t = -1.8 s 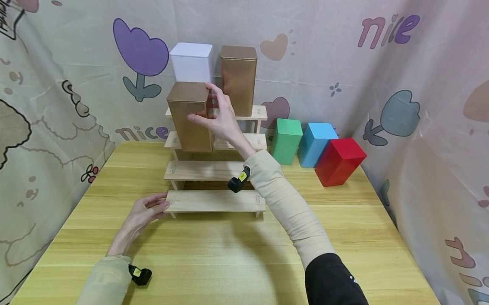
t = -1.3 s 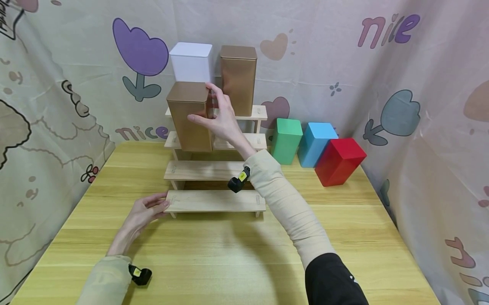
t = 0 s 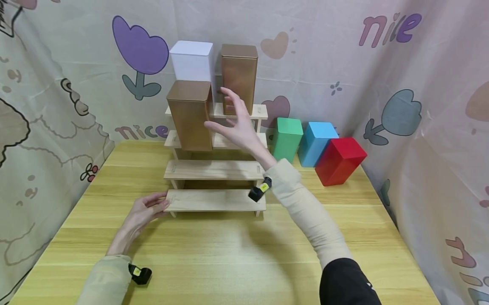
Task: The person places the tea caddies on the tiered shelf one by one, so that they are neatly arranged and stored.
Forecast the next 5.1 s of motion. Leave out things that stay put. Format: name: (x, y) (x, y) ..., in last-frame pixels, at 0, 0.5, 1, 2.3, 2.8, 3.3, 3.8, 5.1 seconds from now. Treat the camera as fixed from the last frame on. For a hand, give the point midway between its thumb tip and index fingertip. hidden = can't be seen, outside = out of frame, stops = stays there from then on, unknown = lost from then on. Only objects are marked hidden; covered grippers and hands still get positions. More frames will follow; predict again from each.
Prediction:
red tea caddy: (340, 161) (340, 161) (340, 161) (340, 161) (339, 162) (339, 162) (338, 162) (330, 146)
right hand: (209, 104) (302, 127) (354, 153) (351, 157) (349, 156) (349, 156) (350, 156) (346, 139)

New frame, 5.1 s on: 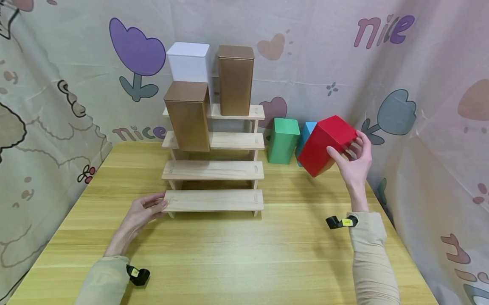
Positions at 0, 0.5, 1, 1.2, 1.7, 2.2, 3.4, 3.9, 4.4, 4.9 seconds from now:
red tea caddy: (325, 146) (313, 138) (298, 128) (292, 125) (274, 120) (256, 119) (237, 120) (235, 119) stops
right hand: (341, 138) (329, 130) (314, 115) (308, 109) (288, 103) (267, 100) (246, 98) (243, 98) stops

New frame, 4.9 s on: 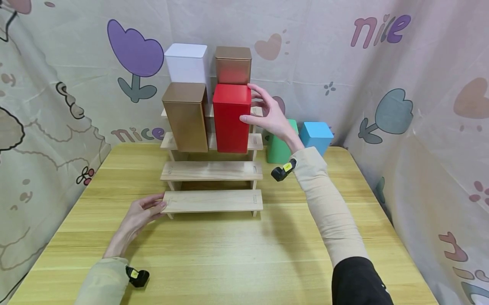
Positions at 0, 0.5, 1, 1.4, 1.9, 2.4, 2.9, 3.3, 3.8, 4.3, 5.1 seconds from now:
right hand: (240, 99) (239, 98) (241, 98) (240, 98) (241, 98) (240, 98) (242, 98) (259, 108) (284, 130) (286, 133) (285, 136)

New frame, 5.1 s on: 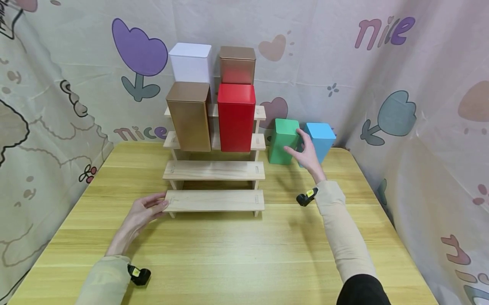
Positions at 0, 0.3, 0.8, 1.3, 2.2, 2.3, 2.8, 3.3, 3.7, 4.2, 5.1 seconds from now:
green tea caddy: (284, 141) (284, 142) (286, 145) (285, 145) (285, 145) (285, 145) (283, 150) (284, 156) (286, 158) (288, 159) (294, 152)
right hand: (288, 137) (286, 138) (288, 139) (288, 137) (288, 136) (287, 137) (287, 143) (290, 148) (293, 150) (296, 150) (304, 142)

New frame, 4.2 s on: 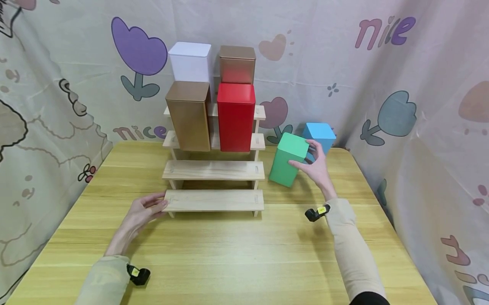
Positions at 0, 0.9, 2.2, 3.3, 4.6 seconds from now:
green tea caddy: (288, 159) (294, 152) (256, 161) (201, 178) (188, 184)
right hand: (296, 150) (304, 142) (262, 151) (205, 169) (189, 176)

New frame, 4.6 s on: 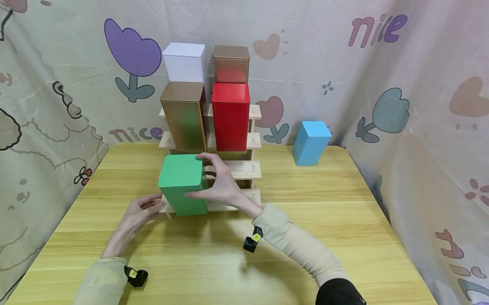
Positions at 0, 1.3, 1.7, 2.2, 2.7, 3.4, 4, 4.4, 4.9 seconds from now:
right hand: (185, 176) (184, 176) (183, 176) (183, 176) (183, 176) (185, 176) (273, 146) (313, 138) (314, 137)

